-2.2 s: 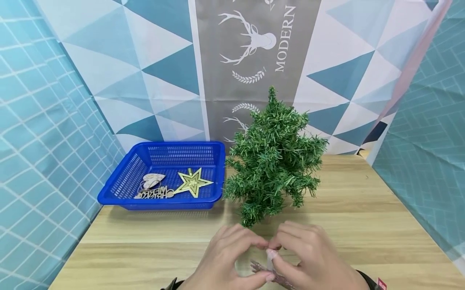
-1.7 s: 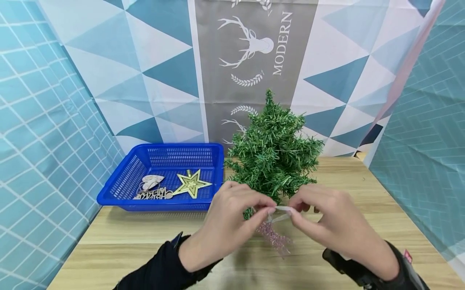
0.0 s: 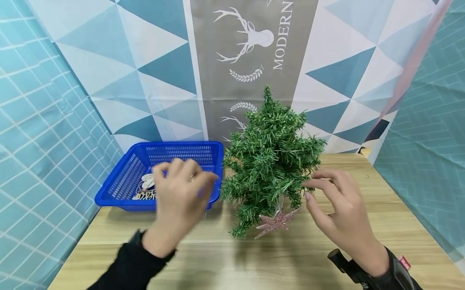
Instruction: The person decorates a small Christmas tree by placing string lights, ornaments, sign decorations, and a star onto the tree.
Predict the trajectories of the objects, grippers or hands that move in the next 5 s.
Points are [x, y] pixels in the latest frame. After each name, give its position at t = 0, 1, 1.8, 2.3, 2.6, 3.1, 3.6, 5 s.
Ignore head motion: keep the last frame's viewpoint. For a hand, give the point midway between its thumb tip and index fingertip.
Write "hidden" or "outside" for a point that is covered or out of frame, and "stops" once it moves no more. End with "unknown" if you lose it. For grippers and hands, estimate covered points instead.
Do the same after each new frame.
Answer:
white wooden heart ornament: [147, 180] [147, 180] [154, 164] [156, 157] [164, 148] [230, 235] [257, 260] [261, 228]
right hand: [304, 189] [322, 211] [310, 216] [312, 214] [310, 215] [258, 232] [260, 247] [261, 209]

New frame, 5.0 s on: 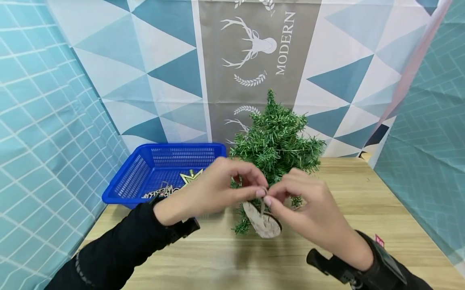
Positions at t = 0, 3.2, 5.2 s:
white wooden heart ornament: [263, 221] [300, 192] hidden
small green Christmas tree: [275, 155] [267, 167] [274, 165]
left hand: [260, 194] [238, 227] [157, 180]
right hand: [263, 202] [274, 231] [290, 237]

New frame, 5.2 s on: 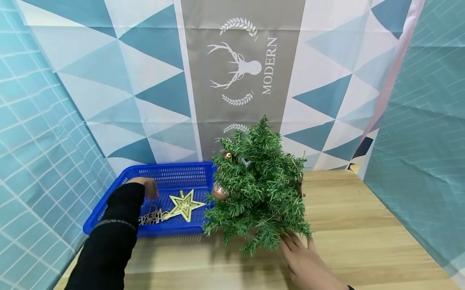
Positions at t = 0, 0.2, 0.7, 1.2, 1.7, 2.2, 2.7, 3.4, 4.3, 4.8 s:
Merry Christmas sign ornament: [150, 217] [150, 217] [157, 220] [156, 213] [155, 204] [174, 204] [225, 286] [254, 276] [256, 245] [255, 211]
left hand: [147, 201] [151, 209] [151, 216] unknown
right hand: [283, 255] [287, 254] [281, 258] [280, 256] [277, 260] [270, 275] [261, 285] [270, 278] [273, 242] [282, 212]

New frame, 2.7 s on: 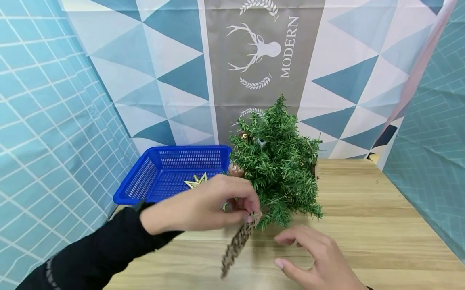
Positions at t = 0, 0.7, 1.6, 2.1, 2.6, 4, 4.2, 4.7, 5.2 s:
Merry Christmas sign ornament: [238, 243] [265, 245] [268, 219] [267, 190] [262, 185] [263, 189] stops
left hand: [246, 215] [261, 217] [250, 214] [244, 186] [241, 180] [181, 145] [183, 151] [190, 177] [189, 176]
right hand: [270, 254] [279, 250] [283, 219] [294, 193] [285, 189] [304, 218] [310, 220] [322, 226] [323, 227]

